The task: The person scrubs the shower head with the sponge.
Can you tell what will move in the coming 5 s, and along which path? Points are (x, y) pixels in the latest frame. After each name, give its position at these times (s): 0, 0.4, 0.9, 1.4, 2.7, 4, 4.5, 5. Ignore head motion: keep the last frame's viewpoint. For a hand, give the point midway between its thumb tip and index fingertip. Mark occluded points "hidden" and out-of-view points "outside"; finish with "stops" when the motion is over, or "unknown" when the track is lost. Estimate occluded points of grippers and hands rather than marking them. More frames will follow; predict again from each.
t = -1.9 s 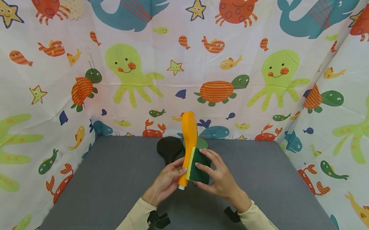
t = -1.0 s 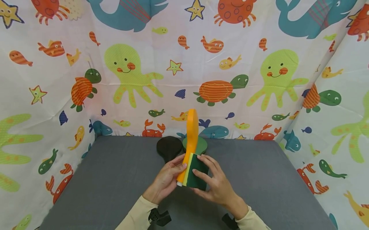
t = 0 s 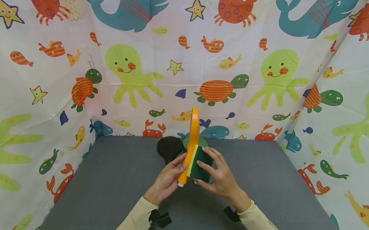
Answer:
orange shower head: (193, 142) (192, 142) (191, 142) (192, 144) (191, 143) (194, 148) (193, 150) (192, 151)
green and yellow sponge: (199, 164) (197, 169) (195, 173) (196, 171) (195, 172) (204, 160) (205, 157) (206, 156)
right hand: (197, 170) (194, 175) (192, 180) (193, 178) (192, 178) (201, 166) (203, 163) (203, 162)

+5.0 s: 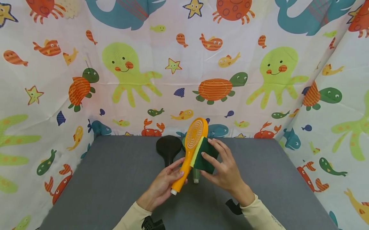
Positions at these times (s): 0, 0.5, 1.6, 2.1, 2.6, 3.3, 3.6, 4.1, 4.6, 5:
orange shower head: (191, 151) (189, 151) (189, 155) (188, 157) (189, 154) (189, 158) (189, 158) (188, 155) (186, 157) (186, 158)
green and yellow sponge: (205, 155) (205, 153) (213, 148) (215, 144) (212, 150) (219, 147) (220, 143) (218, 145) (216, 151) (219, 149)
left hand: (186, 163) (184, 164) (180, 169) (179, 170) (181, 168) (179, 172) (179, 172) (179, 168) (177, 169) (175, 171)
right hand: (202, 161) (202, 159) (211, 153) (213, 149) (211, 156) (217, 151) (219, 148) (216, 150) (214, 156) (217, 154)

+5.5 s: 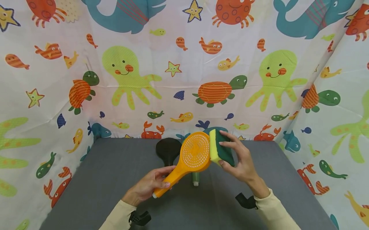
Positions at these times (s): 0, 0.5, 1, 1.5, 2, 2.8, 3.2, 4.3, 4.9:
orange shower head: (187, 162) (185, 153) (186, 150) (187, 152) (189, 150) (191, 152) stops
green and yellow sponge: (222, 148) (213, 148) (211, 148) (212, 148) (208, 148) (207, 149) (209, 148) stops
left hand: (177, 174) (180, 168) (183, 164) (184, 166) (186, 164) (187, 166) stops
right hand: (220, 152) (212, 153) (207, 153) (208, 153) (204, 154) (203, 155) (205, 154) (205, 153) (207, 151)

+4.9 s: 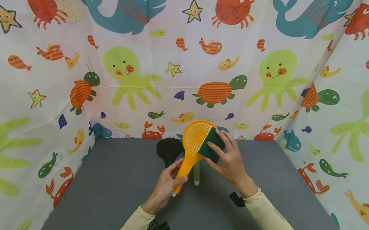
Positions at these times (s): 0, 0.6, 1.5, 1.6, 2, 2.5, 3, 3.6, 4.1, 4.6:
green and yellow sponge: (212, 145) (208, 150) (211, 137) (212, 137) (206, 140) (203, 143) (214, 137) (203, 143) (210, 138) (203, 142)
right hand: (208, 150) (204, 156) (208, 143) (207, 142) (202, 145) (199, 149) (209, 142) (199, 149) (206, 144) (200, 148)

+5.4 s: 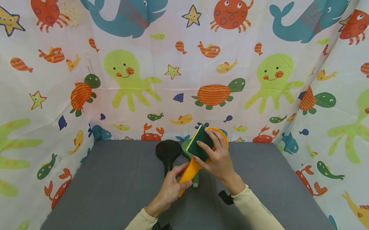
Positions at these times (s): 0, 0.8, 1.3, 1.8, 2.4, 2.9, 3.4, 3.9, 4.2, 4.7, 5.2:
orange shower head: (194, 164) (190, 158) (190, 152) (191, 152) (190, 150) (190, 149) stops
green and yellow sponge: (200, 143) (197, 151) (203, 152) (211, 149) (206, 153) (201, 158) (196, 166) (191, 175) (191, 175) (195, 165) (194, 170)
left hand: (194, 170) (190, 166) (189, 166) (189, 165) (185, 158) (185, 158) (185, 156) (184, 155) (184, 156) stops
right hand: (197, 149) (194, 157) (200, 158) (208, 154) (202, 159) (197, 164) (192, 173) (188, 182) (188, 182) (191, 173) (190, 178)

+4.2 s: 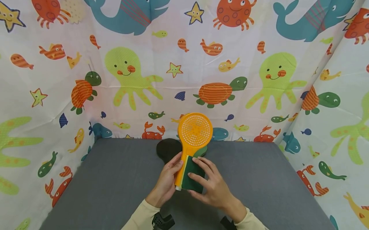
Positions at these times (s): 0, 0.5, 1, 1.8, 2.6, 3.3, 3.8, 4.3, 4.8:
green and yellow sponge: (193, 174) (197, 164) (195, 169) (195, 172) (191, 177) (194, 173) (197, 168) (198, 165) (197, 168)
right hand: (189, 181) (193, 172) (192, 177) (191, 179) (188, 184) (191, 180) (193, 174) (194, 171) (194, 174)

